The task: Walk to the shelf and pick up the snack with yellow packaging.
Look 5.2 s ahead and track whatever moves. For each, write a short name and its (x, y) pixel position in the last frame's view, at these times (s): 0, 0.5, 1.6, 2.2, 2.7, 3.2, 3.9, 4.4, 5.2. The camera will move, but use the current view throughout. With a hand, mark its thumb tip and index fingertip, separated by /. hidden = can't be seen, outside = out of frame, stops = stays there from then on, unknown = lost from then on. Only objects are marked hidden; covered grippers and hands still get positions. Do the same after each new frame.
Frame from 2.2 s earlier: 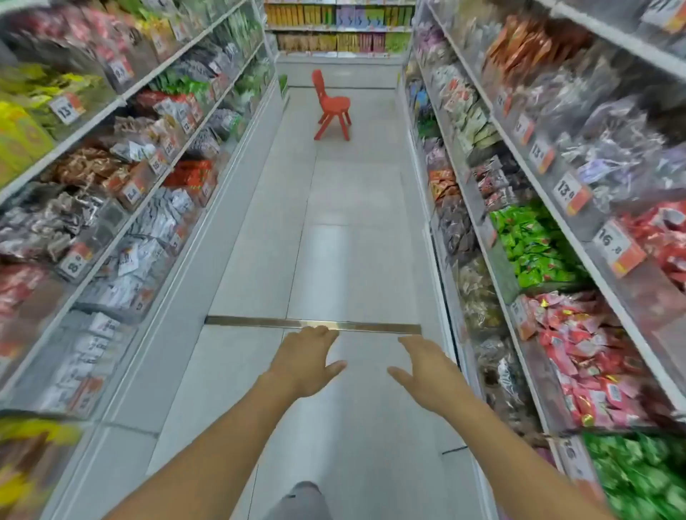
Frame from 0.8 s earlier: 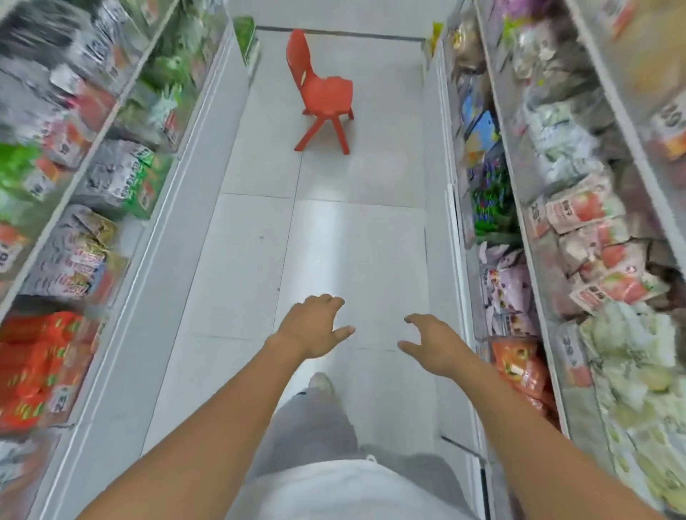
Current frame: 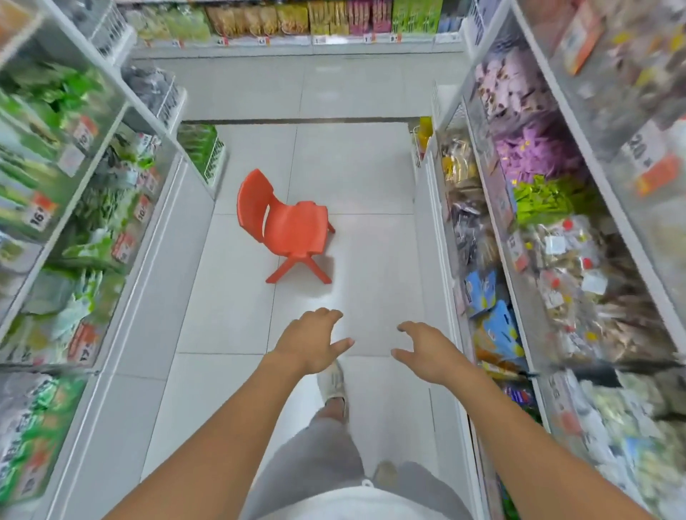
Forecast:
clear plastic snack bin: (459, 163) (459, 163) (459, 163) (459, 163) (460, 160) (455, 160) (429, 158) (424, 150) (424, 150)
left hand: (351, 337)/(339, 312) (380, 192)/(374, 185) (442, 155)/(449, 155) (441, 168)/(443, 166) (440, 162)/(441, 159) (440, 158)/(442, 155) (414, 162)/(416, 157) (431, 134)/(431, 131) (440, 150)/(453, 144)
right hand: (393, 351)/(401, 327) (407, 204)/(416, 200) (438, 165)/(444, 166) (441, 175)/(444, 177) (444, 178)/(443, 178) (442, 169)/(442, 173) (415, 170)/(419, 175) (436, 145)/(447, 142) (427, 158)/(450, 157)

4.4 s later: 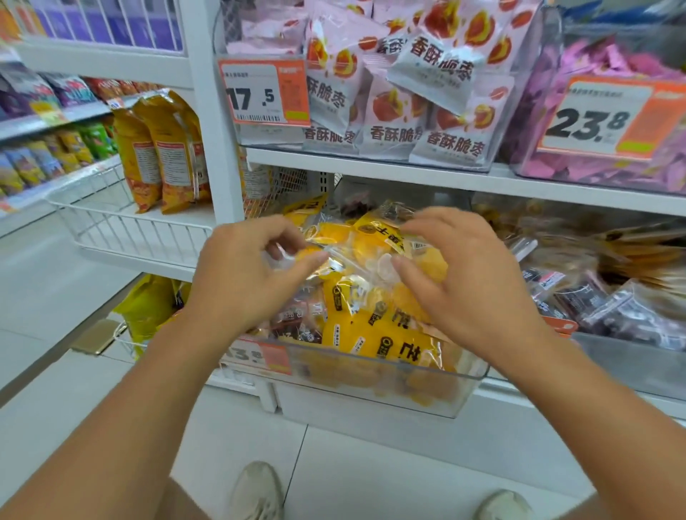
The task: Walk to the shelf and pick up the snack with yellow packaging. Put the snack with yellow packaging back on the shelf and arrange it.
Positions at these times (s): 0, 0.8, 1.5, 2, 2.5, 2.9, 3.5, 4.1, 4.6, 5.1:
pair of yellow dried mango packets: hidden (413, 267) (422, 264) (534, 218) (553, 275) (593, 271) (622, 294) stops
yellow mango packet with barcode: hidden hidden hidden (446, 306) (446, 306) (446, 306) (446, 306) (444, 297) (422, 292) (613, 247)
left hand: (330, 254)/(312, 252) (386, 264)/(371, 232) (391, 270)/(386, 218) (446, 260)/(378, 182) (519, 263)/(492, 223) (548, 333)/(536, 277) (430, 264)/(398, 247) (426, 277)/(402, 266) (416, 289)/(407, 250) (539, 289)/(522, 243)
right hand: (397, 255)/(402, 225) (411, 307)/(414, 252) (447, 264)/(431, 252) (533, 250)/(534, 218) (559, 281)/(534, 258) (602, 273)/(663, 278) (452, 266)/(456, 227) (426, 329)/(437, 260) (417, 329)/(419, 261) (595, 271)/(602, 243)

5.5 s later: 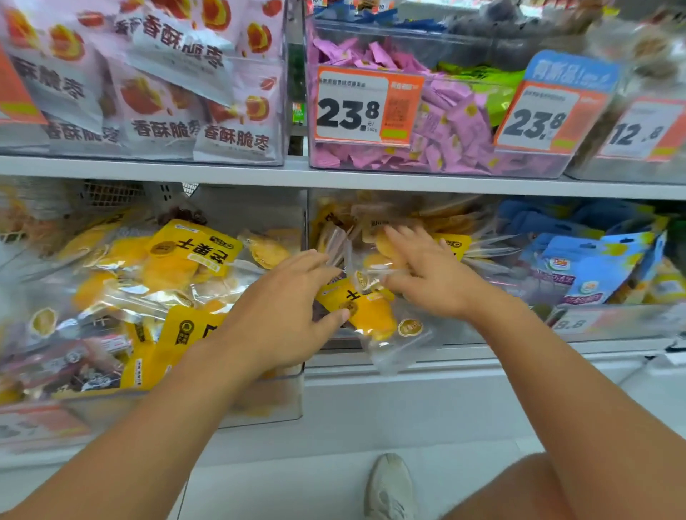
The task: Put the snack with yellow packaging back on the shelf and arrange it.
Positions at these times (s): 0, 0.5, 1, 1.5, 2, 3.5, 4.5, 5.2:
pair of yellow dried mango packets: (386, 300) (401, 265) (408, 263) (401, 256) (423, 263) stops
yellow mango packet with barcode: (388, 244) (382, 243) (371, 249) (356, 238) (343, 237) (343, 237) hidden hidden
yellow dried mango packet: (180, 259) (180, 259) (180, 259) (180, 259) (167, 261) (126, 228) (238, 250) (291, 251)
yellow dried mango packet: hidden hidden hidden hidden hidden (184, 366) (259, 302) (295, 301)
left hand: (352, 306)/(347, 254) (384, 346)/(363, 298) (344, 298)/(335, 305) (327, 298)/(343, 273) (140, 319)/(93, 239) (56, 252)/(70, 238) (197, 317)/(229, 294) (200, 262)/(185, 229)
right hand: (379, 276)/(386, 226) (367, 290)/(363, 250) (387, 286)/(370, 245) (371, 255)/(367, 243) (149, 339)/(197, 223) (185, 346)/(199, 319) (280, 205)/(226, 251) (279, 263)/(289, 249)

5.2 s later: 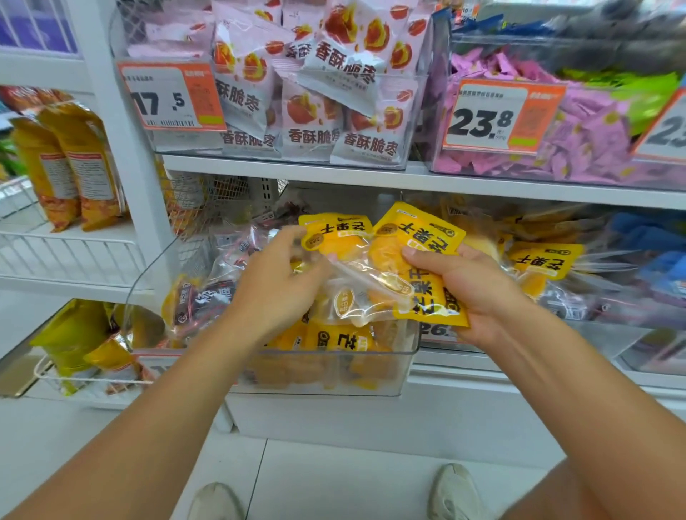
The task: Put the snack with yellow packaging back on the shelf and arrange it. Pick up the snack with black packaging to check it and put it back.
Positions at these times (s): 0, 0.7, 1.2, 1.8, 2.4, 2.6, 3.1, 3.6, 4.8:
yellow dried mango packet: (402, 249) (530, 231) (517, 238) (519, 246) (468, 244) (468, 244) hidden hidden hidden
yellow dried mango packet: (402, 295) (511, 263) (514, 261) (516, 267) (460, 262) (460, 262) hidden hidden hidden
left hand: (330, 252)/(314, 223) (522, 272)/(490, 241) (518, 263)/(483, 227) (522, 286)/(498, 232) (247, 305)/(234, 277) (217, 328)/(203, 285) (242, 315)/(224, 286) (220, 284)/(208, 267) (122, 259)/(120, 277)
right hand: (399, 258)/(403, 247) (537, 222)/(577, 228) (522, 269)/(522, 234) (525, 275)/(548, 221) (257, 324)/(265, 287) (247, 320)/(246, 253) (311, 279)/(334, 263) (216, 282)/(224, 235) (189, 331)/(180, 319)

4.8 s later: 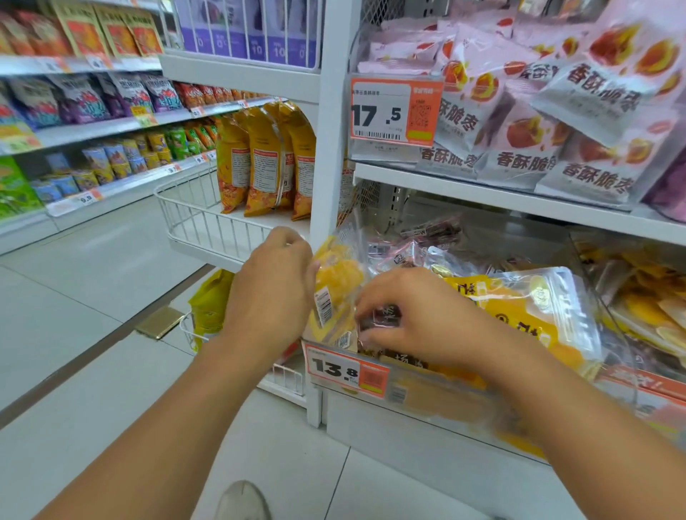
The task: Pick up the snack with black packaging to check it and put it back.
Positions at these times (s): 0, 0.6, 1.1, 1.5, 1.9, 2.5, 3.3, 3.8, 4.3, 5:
small bunch of yellow mango packets: (334, 287) (340, 261) (470, 276) (514, 277) (674, 298) outside outside outside stops
left hand: (315, 255)/(306, 269) (311, 237)/(305, 256) (405, 246)/(407, 271) (416, 263)/(437, 278) (605, 275)/(594, 298) outside outside (389, 298)/(364, 307) (369, 272)/(369, 277) (381, 307)/(351, 319)
right hand: (361, 335)/(352, 321) (387, 245)/(378, 247) (523, 265)/(519, 265) (601, 260)/(594, 280) (631, 275)/(596, 274) outside outside (390, 311)/(399, 259) (368, 268)/(388, 254) (372, 284)/(376, 296)

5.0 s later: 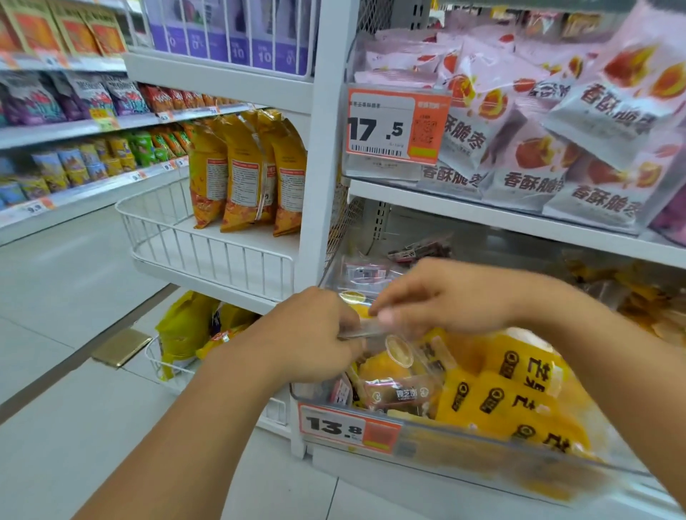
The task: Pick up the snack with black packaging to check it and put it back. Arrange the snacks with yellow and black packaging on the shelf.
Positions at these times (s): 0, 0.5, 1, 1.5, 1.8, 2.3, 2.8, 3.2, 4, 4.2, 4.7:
yellow dried mango packet: hidden hidden (365, 317) (407, 279) (452, 312) (499, 343) (544, 336) (564, 426) (572, 438) (568, 491) (516, 402)
yellow dried mango packet: hidden hidden (414, 323) (520, 247) (533, 300) (589, 300) (581, 297) (598, 317) (598, 317) hidden hidden
left hand: (385, 340)/(349, 353) (392, 357)/(360, 339) (369, 347)/(362, 325) (360, 216)/(375, 221) (393, 224)/(405, 236) (450, 279)/(452, 299) (517, 392)/(486, 320) (343, 334)/(350, 301) (524, 427)/(449, 395) (516, 414)/(466, 398) (479, 330)/(479, 342)
right hand: (375, 315)/(378, 327) (373, 308)/(382, 314) (376, 300)/(376, 306) (587, 245)/(568, 251) (593, 285)/(580, 300) (480, 382)/(489, 312) (544, 394)/(553, 298) (424, 297)/(406, 275) (415, 267)/(396, 261) (489, 291)/(486, 302) (508, 407)/(506, 327)

